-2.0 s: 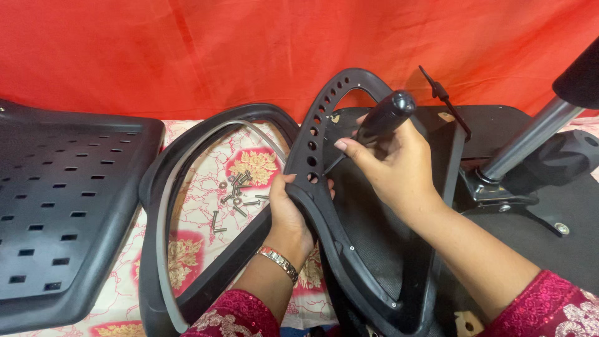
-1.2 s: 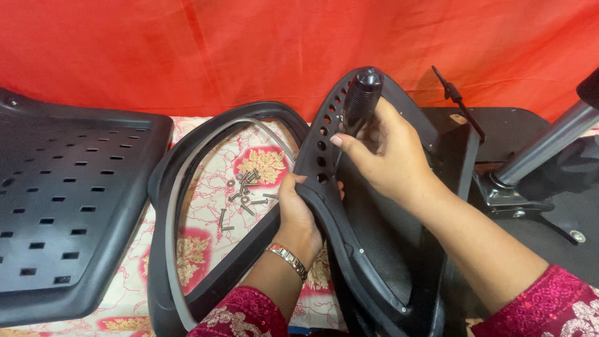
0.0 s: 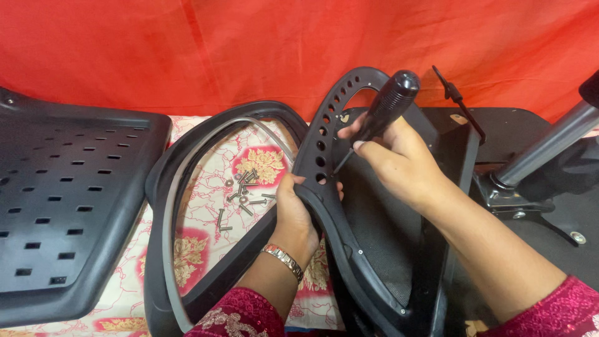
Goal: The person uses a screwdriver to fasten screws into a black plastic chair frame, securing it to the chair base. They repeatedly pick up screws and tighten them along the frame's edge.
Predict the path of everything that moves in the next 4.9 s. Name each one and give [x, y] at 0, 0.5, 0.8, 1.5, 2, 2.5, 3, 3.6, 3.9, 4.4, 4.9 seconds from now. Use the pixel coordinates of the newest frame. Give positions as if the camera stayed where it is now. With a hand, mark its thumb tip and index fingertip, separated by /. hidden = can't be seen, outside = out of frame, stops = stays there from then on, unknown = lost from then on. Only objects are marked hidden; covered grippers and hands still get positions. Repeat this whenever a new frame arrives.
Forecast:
black-handled screwdriver: [379, 116] [380, 117] [385, 115] [386, 117] [390, 119] [399, 121] [414, 128] [437, 135] [441, 145] stops
small silver screw: [333, 173] [333, 173] [333, 173] [333, 173] [333, 173] [333, 173] [333, 173] [333, 173] [335, 173] [337, 174] [281, 119]
left hand: [298, 174]/[325, 177] [300, 175]/[326, 175] [300, 174]/[329, 176] [300, 174]/[325, 176] [301, 175]/[327, 177] [299, 175]/[326, 179] [297, 175]/[326, 177] [309, 169]/[296, 147] [331, 181]/[341, 158] [334, 180]/[334, 172] [284, 120]/[279, 123]
right hand: [353, 143]/[352, 124] [351, 146]/[354, 126] [359, 144]/[369, 117] [351, 139]/[361, 125] [356, 144]/[368, 130] [370, 142]/[387, 114] [380, 139]/[402, 110] [407, 139]/[430, 126] [414, 142]/[438, 132] stops

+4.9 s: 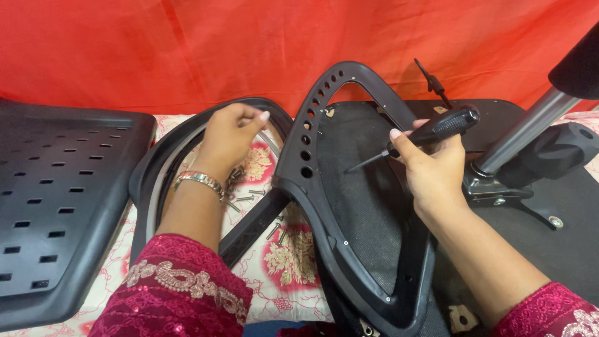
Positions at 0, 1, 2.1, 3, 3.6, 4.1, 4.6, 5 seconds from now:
black-handled screwdriver: [423, 136] [422, 135] [437, 139] [452, 162] [454, 170] [455, 169] [441, 179] [430, 182]
black armrest frame with round holes: [307, 187] [307, 187] [309, 185] [305, 183] [304, 183] [297, 181] stops
left hand: [268, 116]/[263, 119] [265, 167]/[261, 163] [297, 158]/[298, 160] [320, 187]/[313, 191] [319, 195]/[311, 192] [310, 184]/[323, 189] [311, 174]/[332, 176] [311, 176]/[334, 176]
right hand: [394, 134]/[416, 124] [395, 134]/[417, 124] [429, 125]/[431, 132] [435, 156]/[441, 152] [431, 168]/[445, 155] [429, 172]/[450, 160] [406, 185]/[427, 172] [394, 193]/[419, 173]

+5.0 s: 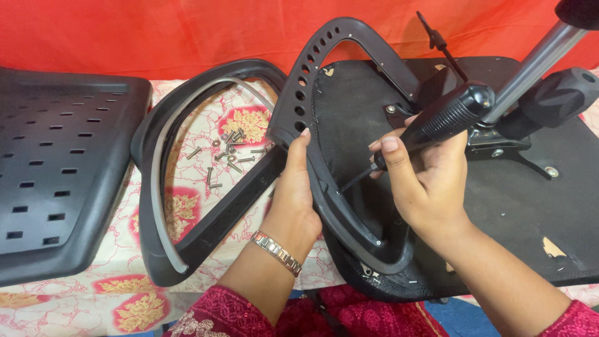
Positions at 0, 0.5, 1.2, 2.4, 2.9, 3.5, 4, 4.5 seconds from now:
black-handled screwdriver: [426, 129] [392, 128] [384, 135] [390, 138] [391, 135] [393, 133] [385, 136] [390, 137]
right hand: [389, 141]/[414, 122] [357, 159]/[378, 129] [360, 174]/[367, 131] [354, 169]/[362, 140] [357, 170]/[365, 147] [356, 172]/[368, 145] [350, 176]/[361, 149] [355, 177]/[370, 148]

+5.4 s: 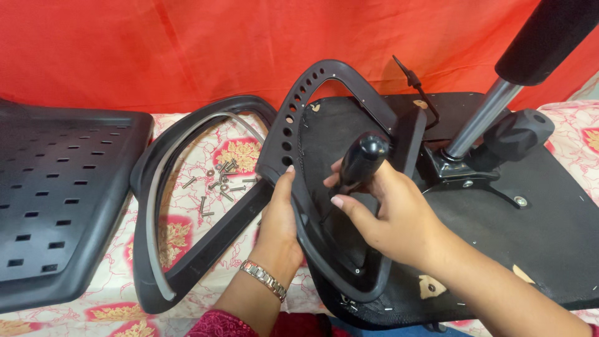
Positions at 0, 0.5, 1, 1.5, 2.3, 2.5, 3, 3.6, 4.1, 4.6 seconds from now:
black-handled screwdriver: [357, 167] [353, 170] [346, 167] [359, 170] [392, 162] [406, 155] [346, 201] [343, 188] stops
left hand: [290, 168]/[311, 170] [288, 172]/[306, 171] [287, 171]/[305, 172] [290, 172]/[307, 176] [290, 171]/[306, 175] [291, 172]/[306, 176] [300, 182]/[312, 183] stops
right hand: [336, 201]/[338, 169] [331, 202]/[335, 175] [327, 203]/[328, 172] [333, 204]/[332, 180] [372, 184]/[373, 159] [378, 174]/[387, 154] [355, 202]/[337, 198] [318, 231]/[325, 224] [320, 226]/[332, 227] [325, 231]/[330, 225]

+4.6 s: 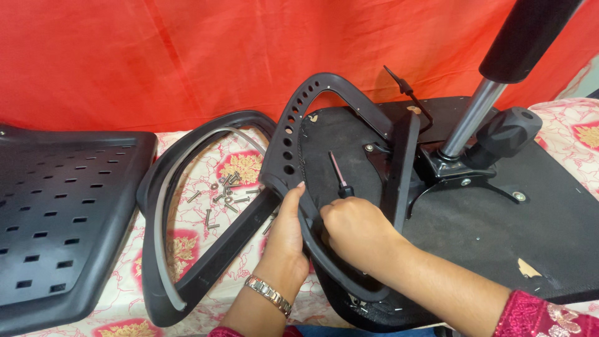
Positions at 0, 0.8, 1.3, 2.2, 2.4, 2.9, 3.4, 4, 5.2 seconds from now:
black-handled screwdriver: [345, 190] [344, 203] [400, 156] [397, 166] [397, 165] [398, 166] [403, 168] [408, 173] [350, 176]
right hand: [331, 233]/[335, 226] [355, 218]/[337, 198] [384, 148]/[400, 140] [375, 167]/[393, 156] [375, 167]/[393, 157] [373, 172]/[394, 158] [376, 172]/[398, 157] [379, 178]/[401, 163] [326, 205]/[348, 179]

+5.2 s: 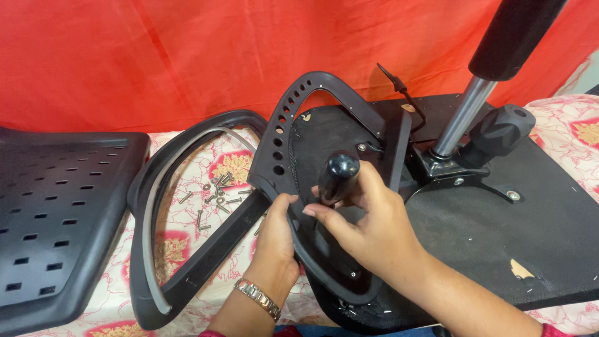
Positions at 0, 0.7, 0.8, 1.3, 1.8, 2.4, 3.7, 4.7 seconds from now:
black-handled screwdriver: [335, 180] [337, 171] [338, 173] [332, 170] [335, 182] [336, 200] [331, 183] [331, 183]
black armrest frame with round holes: [279, 184] [279, 185] [279, 184] [279, 185] [279, 185] [278, 186] [279, 186] [272, 170]
small silver screw: [314, 228] [314, 228] [314, 228] [314, 228] [314, 228] [314, 228] [315, 216] [314, 194]
left hand: [292, 196]/[304, 195] [291, 197]/[304, 196] [291, 195]/[303, 196] [291, 197]/[304, 196] [292, 196]/[304, 196] [293, 199]/[302, 201] [293, 198]/[272, 188] [311, 194]/[308, 197]
right hand: [311, 208]/[334, 182] [315, 200]/[319, 174] [317, 208]/[328, 182] [318, 209]/[325, 169] [321, 214]/[328, 184] [354, 209]/[330, 196] [320, 217]/[321, 213] [322, 199]/[318, 191]

